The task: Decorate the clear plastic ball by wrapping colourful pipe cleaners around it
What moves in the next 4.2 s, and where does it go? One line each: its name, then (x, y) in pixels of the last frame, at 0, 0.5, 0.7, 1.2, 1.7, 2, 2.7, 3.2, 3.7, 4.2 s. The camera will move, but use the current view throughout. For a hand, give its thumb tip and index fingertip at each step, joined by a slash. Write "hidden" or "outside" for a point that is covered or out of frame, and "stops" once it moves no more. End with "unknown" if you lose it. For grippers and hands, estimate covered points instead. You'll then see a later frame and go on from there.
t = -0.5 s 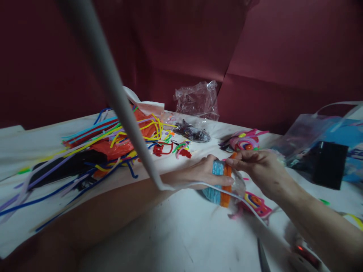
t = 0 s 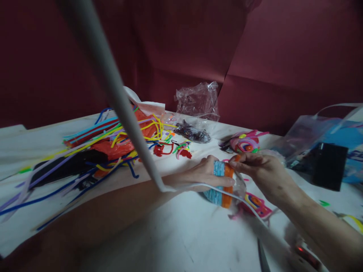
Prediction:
clear plastic ball wrapped in blue and orange pipe cleaners: hidden (225, 186) (226, 186) (226, 187) (229, 187) (232, 187) (237, 188) (240, 191) (239, 191) (237, 189)
orange pipe cleaner: (229, 175) (230, 176) (230, 176) (231, 176) (235, 179) (237, 181) (244, 188) (246, 190) (245, 190) (242, 188)
right hand: (225, 165)/(234, 169) (235, 166)/(237, 169) (231, 165)/(235, 169) (231, 167)/(231, 168) unknown

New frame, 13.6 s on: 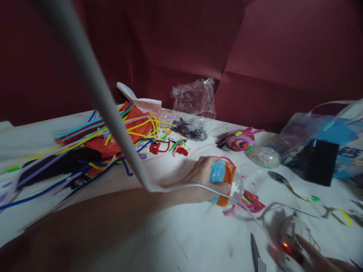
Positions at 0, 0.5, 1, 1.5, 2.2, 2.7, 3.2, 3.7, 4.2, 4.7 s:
clear plastic ball wrapped in blue and orange pipe cleaners: (225, 182) (229, 185) (229, 185) (229, 186) (229, 189) (228, 188) (229, 188) (228, 187) (230, 186) (229, 189)
orange pipe cleaner: (229, 178) (233, 179) (233, 181) (234, 182) (235, 183) (233, 183) (233, 185) (230, 183) (233, 183) (236, 184)
left hand: (233, 191)/(223, 160) (235, 197)/(228, 163) (235, 198)/(230, 166) (234, 198)/(232, 168) (237, 197)/(231, 170) (234, 197)/(231, 170) (232, 203)/(231, 170) (230, 199)/(228, 168) (231, 202)/(229, 168) (242, 206)/(231, 167)

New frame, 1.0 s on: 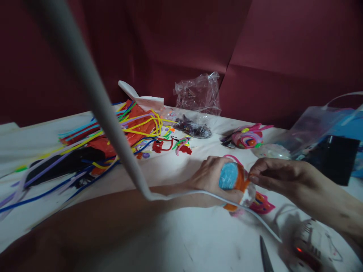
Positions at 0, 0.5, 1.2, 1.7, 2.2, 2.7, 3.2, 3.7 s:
left hand: (243, 199)/(237, 165) (242, 199)/(239, 167) (245, 198)/(238, 169) (242, 198)/(238, 169) (239, 203)/(238, 169) (238, 199)/(234, 167) (239, 203)/(236, 167) (251, 208)/(238, 166)
right hand: (251, 176)/(251, 184) (245, 173)/(248, 181) (242, 178)/(247, 180) (242, 182)/(245, 181) unknown

